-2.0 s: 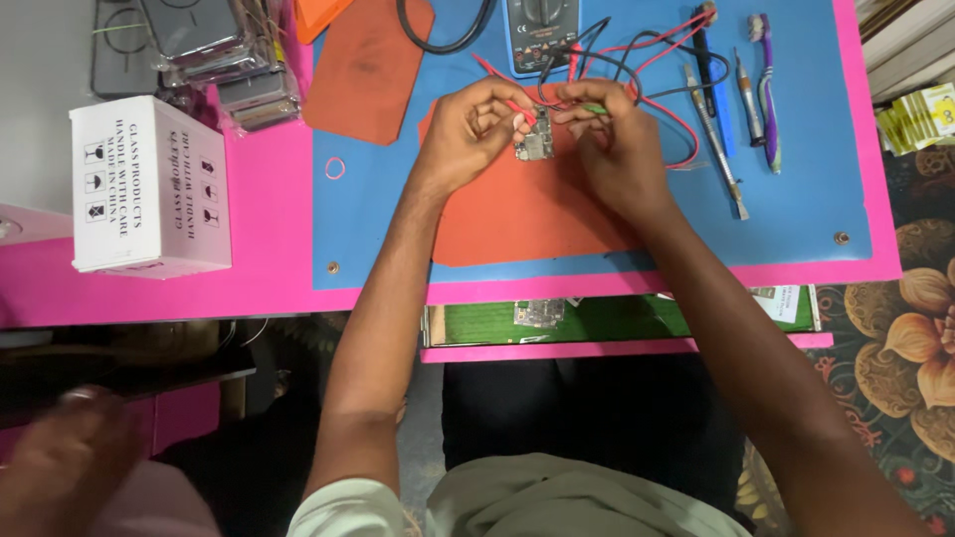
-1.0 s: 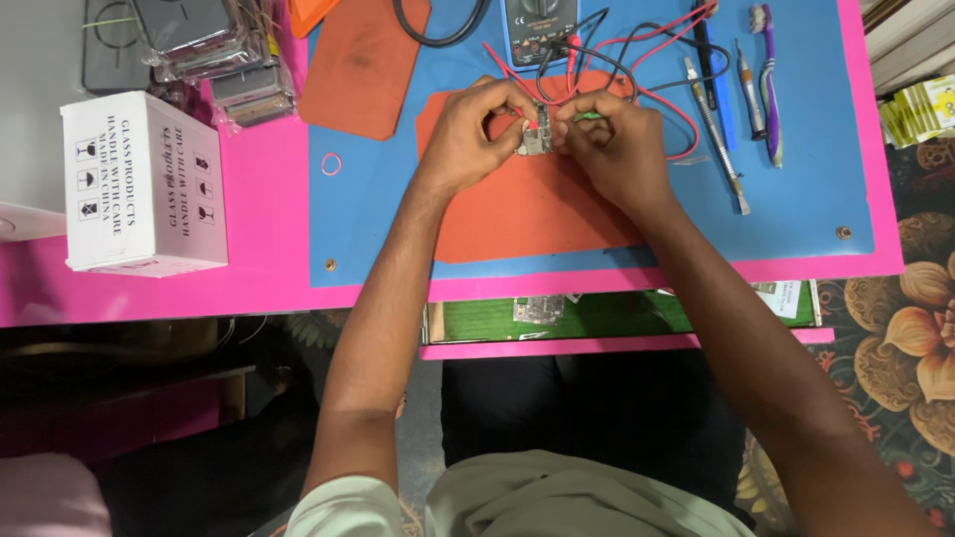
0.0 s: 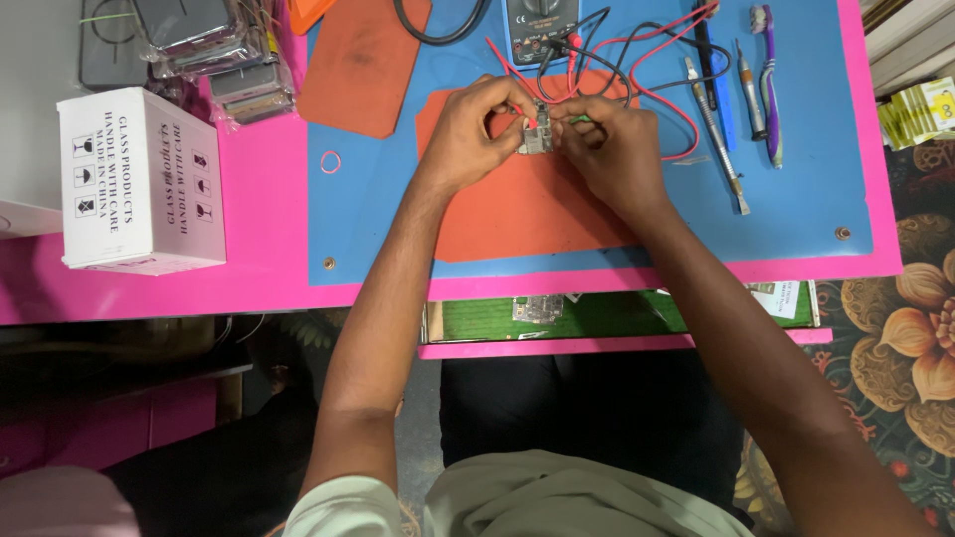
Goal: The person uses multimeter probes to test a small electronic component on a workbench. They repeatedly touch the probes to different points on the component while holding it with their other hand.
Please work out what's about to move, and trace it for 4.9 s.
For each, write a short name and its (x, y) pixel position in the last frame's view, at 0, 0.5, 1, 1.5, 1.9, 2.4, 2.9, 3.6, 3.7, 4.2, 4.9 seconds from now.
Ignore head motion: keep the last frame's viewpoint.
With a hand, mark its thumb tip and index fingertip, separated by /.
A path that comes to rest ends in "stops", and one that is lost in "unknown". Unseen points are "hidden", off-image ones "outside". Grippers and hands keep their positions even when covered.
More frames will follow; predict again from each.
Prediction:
right hand: (559, 127)/(559, 110) (558, 129)/(557, 114) (560, 129)/(557, 113) (558, 129)/(557, 118) (557, 131)/(557, 117) (559, 128)/(559, 116) (554, 134)/(547, 127) (558, 130)/(558, 118) (557, 129)/(557, 116) (557, 134)/(553, 125) (564, 133)/(559, 120)

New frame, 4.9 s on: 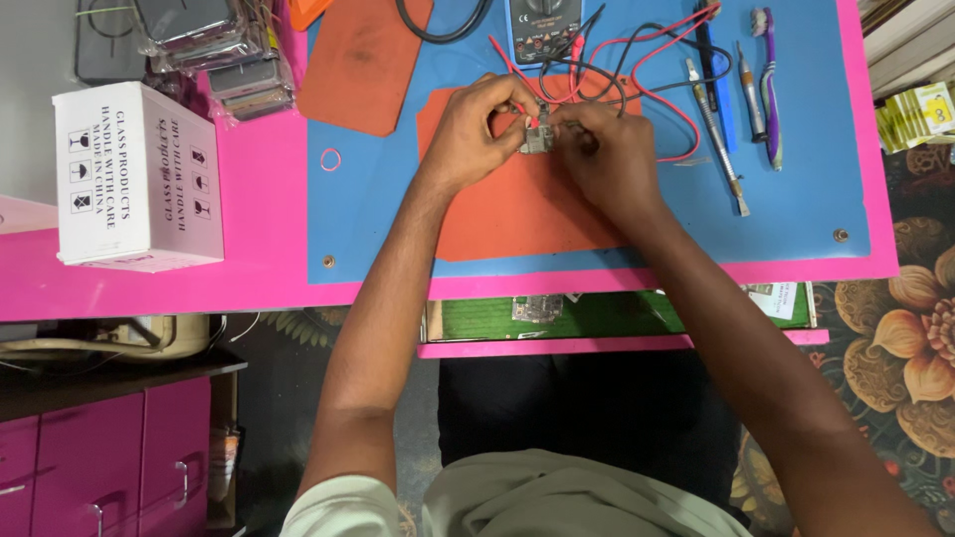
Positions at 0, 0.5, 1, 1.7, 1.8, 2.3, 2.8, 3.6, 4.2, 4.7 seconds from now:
green multimeter probe: (571, 124) (579, 122) (578, 120) (583, 117) (581, 120) (587, 113) (585, 117) (591, 108) (593, 104) (585, 112)
right hand: (564, 132)/(559, 119) (558, 129)/(558, 119) (557, 128)/(557, 117) (560, 126)/(558, 116) (557, 129)/(555, 117) (563, 120)/(561, 106) (559, 124)/(555, 99) (559, 114)/(565, 107) (566, 105)/(572, 101) (554, 117)/(558, 110)

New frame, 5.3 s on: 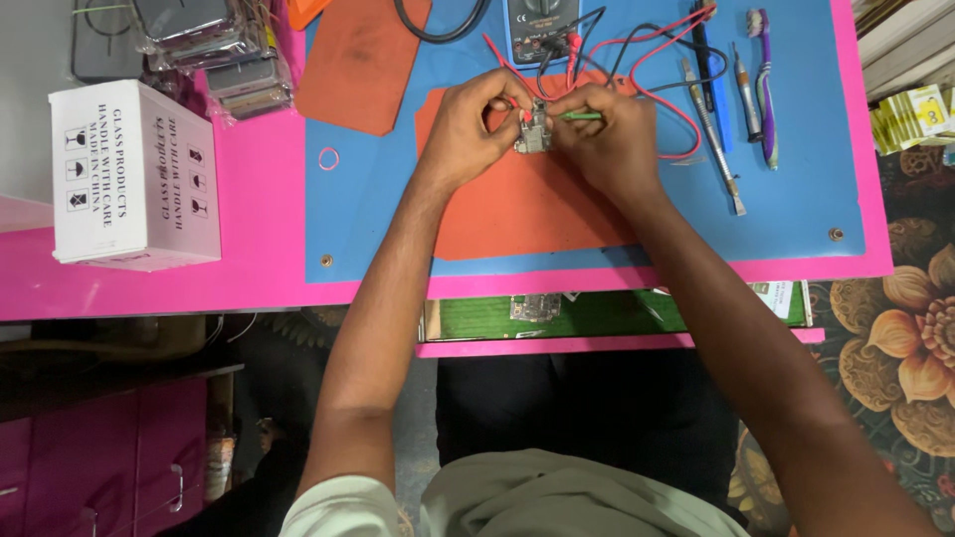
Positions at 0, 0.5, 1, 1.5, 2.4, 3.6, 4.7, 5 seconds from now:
red multimeter probe: (513, 104) (515, 104) (514, 105) (515, 106) (514, 104) (501, 91) (442, 109) (442, 109)
green multimeter probe: (582, 116) (591, 108) (589, 113) (587, 116) (586, 112) (614, 96) (751, 80) (751, 80)
left hand: (515, 118)/(521, 108) (515, 120)/(521, 106) (517, 120)/(521, 109) (515, 120)/(521, 108) (513, 118)/(520, 109) (496, 105)/(509, 93) (555, 160)/(528, 112) (549, 177)/(540, 119)
right hand: (549, 121)/(555, 112) (564, 107)/(568, 103) (558, 113)/(562, 107) (553, 118)/(559, 112) (555, 114)/(559, 107) (589, 99)/(598, 59) (706, 164)/(706, 154) (706, 161)/(705, 152)

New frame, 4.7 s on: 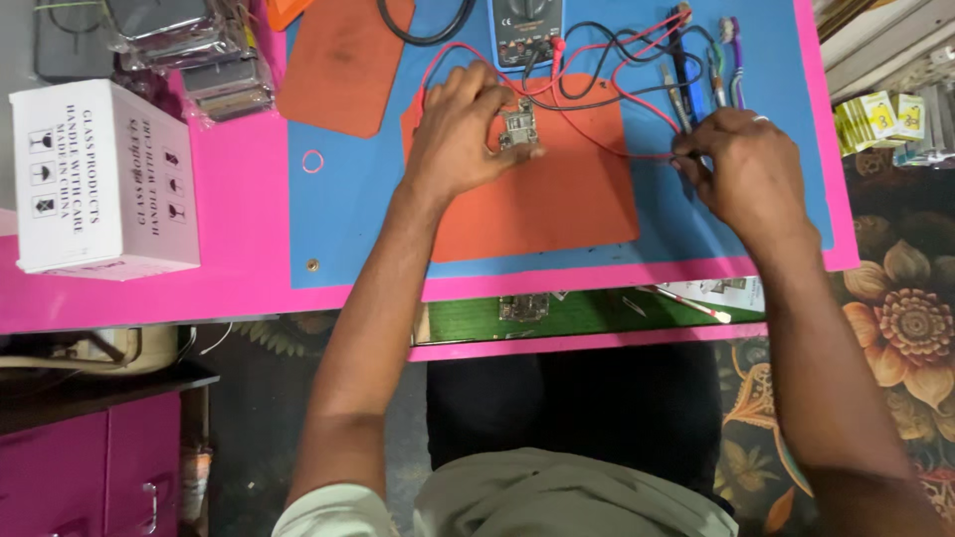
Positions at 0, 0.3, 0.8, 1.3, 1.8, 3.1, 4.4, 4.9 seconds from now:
left hand: (536, 159)/(508, 111) (530, 175)/(520, 117) (535, 178)/(527, 122) (537, 169)/(527, 124) (539, 167)/(527, 119) (535, 171)/(524, 113) (528, 173)/(516, 119) (530, 178)/(521, 122)
right hand: (682, 161)/(682, 152) (681, 158)/(680, 149) (676, 170)/(691, 160) (682, 200)/(689, 196) (668, 294)/(682, 254) (563, 117)/(558, 111) (568, 122)/(563, 114) (548, 139)/(550, 125)

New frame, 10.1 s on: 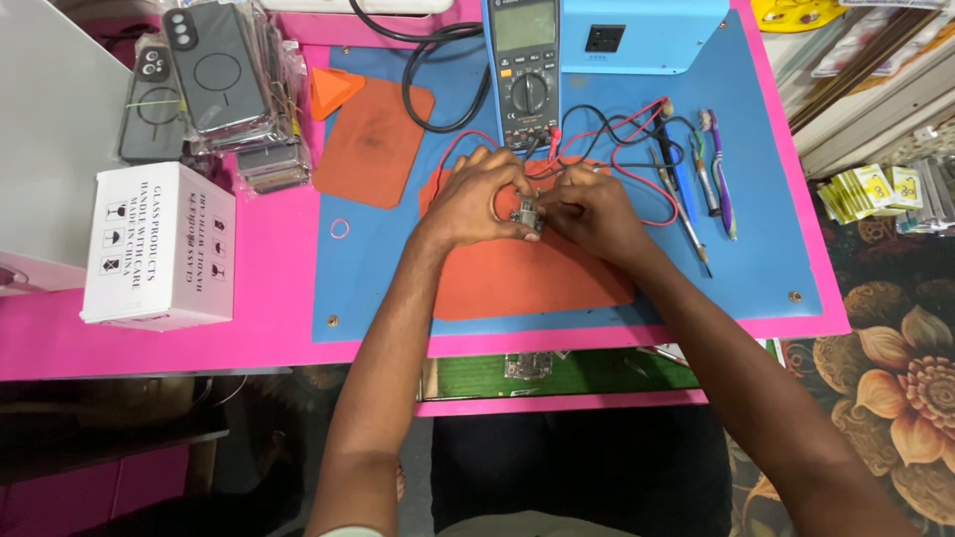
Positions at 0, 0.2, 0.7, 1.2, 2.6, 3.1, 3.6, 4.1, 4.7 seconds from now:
small circuit board: (527, 213) (527, 212) (528, 213) (530, 212) (527, 219) (518, 209) (513, 207) (518, 198) (522, 190)
left hand: (529, 246)/(521, 203) (530, 245)/(522, 201) (531, 245)/(523, 200) (533, 245)/(522, 202) (532, 251)/(522, 207) (527, 224)/(531, 179) (506, 210)/(522, 176) (510, 220)/(524, 184) (513, 209)/(528, 176)
right hand: (544, 220)/(540, 206) (547, 217)/(541, 205) (547, 215)/(543, 200) (547, 211)/(546, 201) (542, 219)/(541, 210) (555, 201)/(555, 191) (547, 212)/(543, 201) (541, 209)/(538, 196) (548, 206)/(543, 196)

